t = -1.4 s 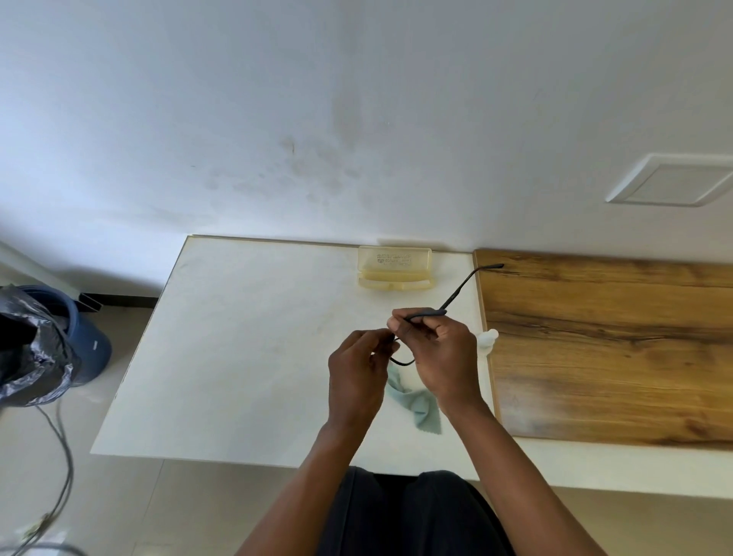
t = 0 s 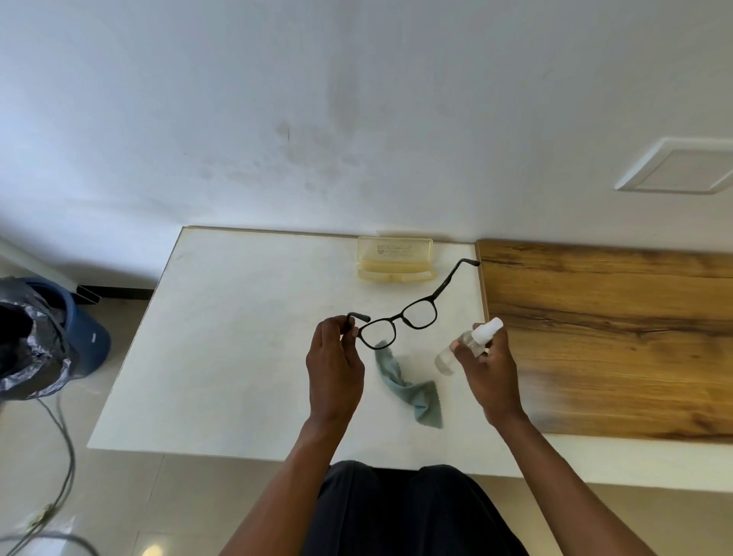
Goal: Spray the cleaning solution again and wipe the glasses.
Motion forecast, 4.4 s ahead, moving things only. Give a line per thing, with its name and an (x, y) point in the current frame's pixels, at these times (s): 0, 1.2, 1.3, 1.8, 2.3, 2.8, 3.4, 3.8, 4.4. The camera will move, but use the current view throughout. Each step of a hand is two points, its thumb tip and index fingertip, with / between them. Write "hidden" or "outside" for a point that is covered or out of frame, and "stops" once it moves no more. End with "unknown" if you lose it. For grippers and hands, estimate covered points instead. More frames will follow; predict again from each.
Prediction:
black-framed glasses: (400, 316) (412, 308) (412, 308) (413, 305) (409, 306) (404, 311) (400, 313) stops
small clear spray bottle: (467, 346) (407, 345) (408, 342) (457, 326) (483, 330) (484, 353) stops
green cleaning cloth: (410, 391) (410, 391) (410, 391) (410, 391) (410, 391) (410, 391) (410, 391) (410, 391) (424, 377)
left hand: (345, 329)/(347, 323) (360, 324)/(364, 319) (360, 324)/(364, 319) (358, 323)/(364, 320) (355, 323)/(359, 318) (350, 328)/(354, 323) (345, 330)/(351, 326) stops
right hand: (455, 345)/(473, 326) (397, 356)/(400, 311) (398, 354)/(401, 309) (449, 339)/(452, 298) (466, 348)/(485, 302) (470, 359)/(500, 335) (466, 350)/(488, 333) (435, 380)/(424, 363) (427, 371)/(431, 378)

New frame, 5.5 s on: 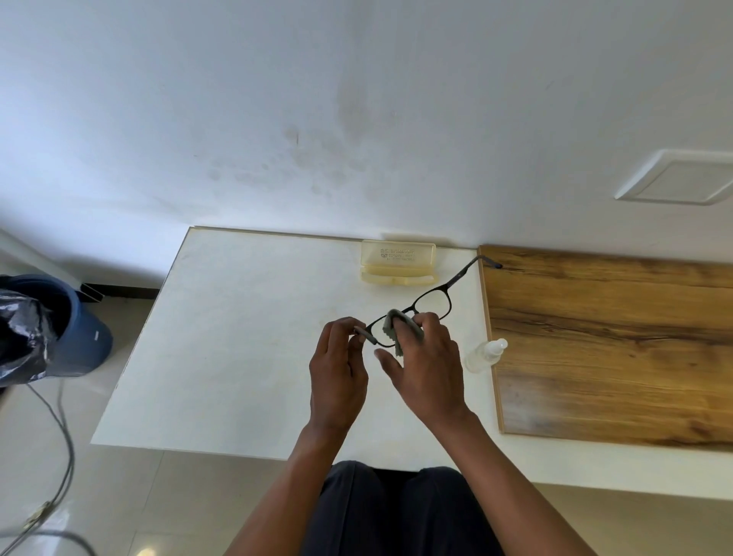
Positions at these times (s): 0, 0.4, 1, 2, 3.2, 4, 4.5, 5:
green cleaning cloth: (396, 327) (390, 332) (403, 334) (403, 335) (403, 323) (403, 325) (404, 343) (404, 326)
left hand: (350, 336)/(358, 327) (351, 335)/(364, 322) (354, 333)/(367, 321) (357, 333)/(368, 321) (359, 338)/(374, 324) (361, 338)/(374, 326) stops
right hand: (382, 351)/(395, 323) (387, 349)/(385, 327) (388, 347)/(412, 337) (391, 342)/(415, 344) (391, 346)/(406, 325) (394, 347)/(410, 325) (397, 359)/(407, 345) (398, 356)/(407, 322)

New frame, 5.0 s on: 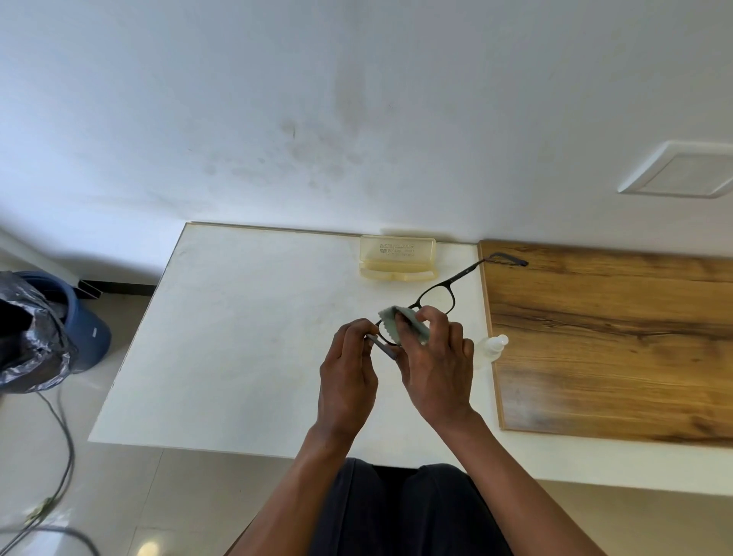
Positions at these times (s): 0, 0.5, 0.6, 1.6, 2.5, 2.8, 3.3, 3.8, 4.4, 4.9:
green cleaning cloth: (403, 322) (400, 343) (406, 331) (408, 330) (406, 338) (448, 354) (437, 304) (435, 324) (438, 318) (447, 331)
left hand: (358, 342)/(372, 327) (359, 341)/(373, 327) (360, 340)/(373, 326) (357, 338)/(373, 322) (358, 322)/(369, 315) (353, 322)/(366, 316) (352, 330)/(363, 316) (350, 339)/(363, 323) (357, 335)/(371, 325) (360, 342)/(375, 328)
right hand: (397, 352)/(406, 318) (397, 358)/(410, 341) (397, 354)/(414, 334) (395, 349)/(417, 329) (422, 354)/(413, 328) (454, 333)/(451, 308) (437, 331)/(451, 296) (453, 337)/(443, 312) (441, 340)/(438, 302) (448, 345)/(456, 324)

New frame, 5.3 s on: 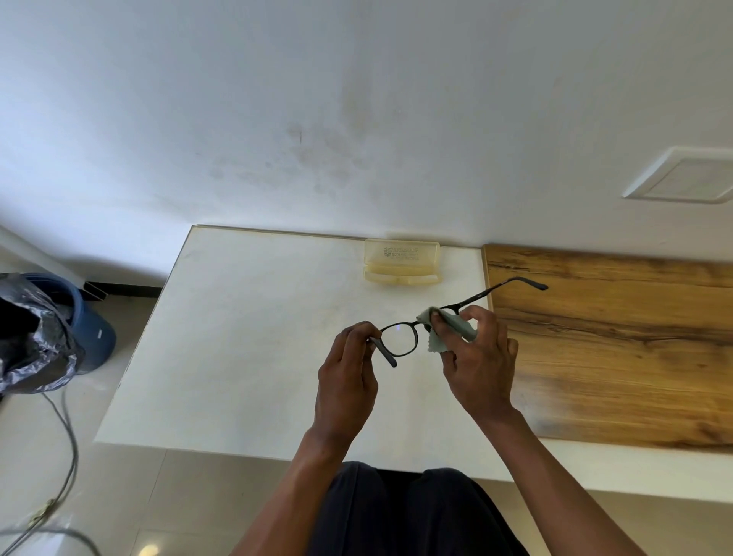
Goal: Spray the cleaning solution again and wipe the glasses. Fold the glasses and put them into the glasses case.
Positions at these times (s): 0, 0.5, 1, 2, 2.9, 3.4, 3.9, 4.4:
black-framed glasses: (418, 323) (418, 322) (416, 325) (424, 317) (401, 312) (407, 317) (410, 316) (408, 326)
green cleaning cloth: (443, 327) (451, 332) (447, 335) (450, 336) (424, 395) (418, 387) stops
left hand: (362, 343)/(375, 330) (358, 346)/(376, 330) (352, 346)/(372, 334) (365, 313)/(376, 316) (340, 310)/(352, 302) (344, 314)/(353, 307) (361, 309)/(368, 293) (366, 333)/(390, 309)
right hand: (448, 351)/(443, 314) (457, 352)/(460, 323) (453, 353)/(444, 322) (468, 343)/(455, 325) (428, 375)/(432, 362) (453, 310)/(460, 294) (458, 306)/(462, 305) (454, 310)/(460, 311)

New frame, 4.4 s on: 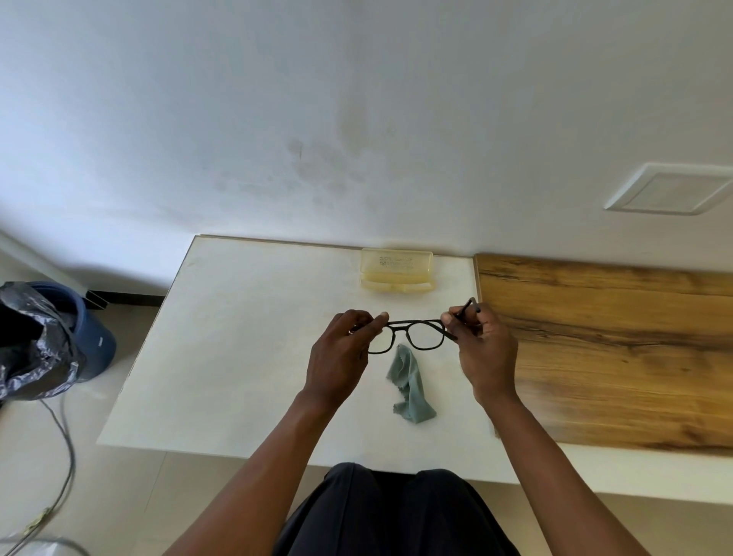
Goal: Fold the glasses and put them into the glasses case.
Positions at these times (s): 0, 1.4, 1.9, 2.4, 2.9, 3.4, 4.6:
black-framed glasses: (401, 329) (404, 335) (405, 337) (405, 334) (406, 330) (406, 306) (401, 324)
left hand: (361, 336)/(384, 314) (359, 328)/(362, 323) (365, 329)/(368, 324) (379, 323)/(380, 318) (385, 307)/(391, 309) (363, 315)/(376, 319) (366, 323)/(363, 314)
right hand: (444, 315)/(449, 315) (438, 333)/(437, 319) (440, 335)/(430, 324) (386, 348)/(397, 301) (388, 339)/(397, 308) (439, 313)/(439, 296) (410, 325)/(429, 315)

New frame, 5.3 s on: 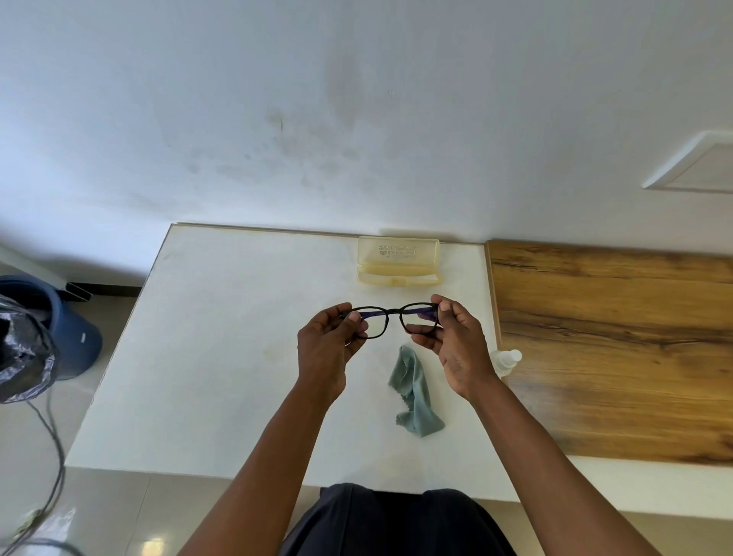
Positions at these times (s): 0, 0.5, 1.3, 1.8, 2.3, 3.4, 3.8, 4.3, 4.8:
black-framed glasses: (394, 315) (392, 307) (398, 260) (397, 266) (401, 272) (402, 280) (402, 276) stops
left hand: (355, 316)/(351, 306) (353, 307)/(350, 298) (363, 254)/(356, 249) (364, 269)/(357, 260) (368, 276)/(362, 267) (370, 278)/(365, 277) (362, 276)/(363, 274) (357, 273)/(358, 270) (394, 341)/(389, 351)
right hand: (442, 305)/(428, 298) (428, 305)/(427, 296) (432, 257)/(433, 253) (433, 267)/(437, 253) (435, 275)/(438, 258) (437, 284)/(439, 272) (448, 286)/(445, 274) (447, 277)/(448, 271) (416, 324)/(425, 336)

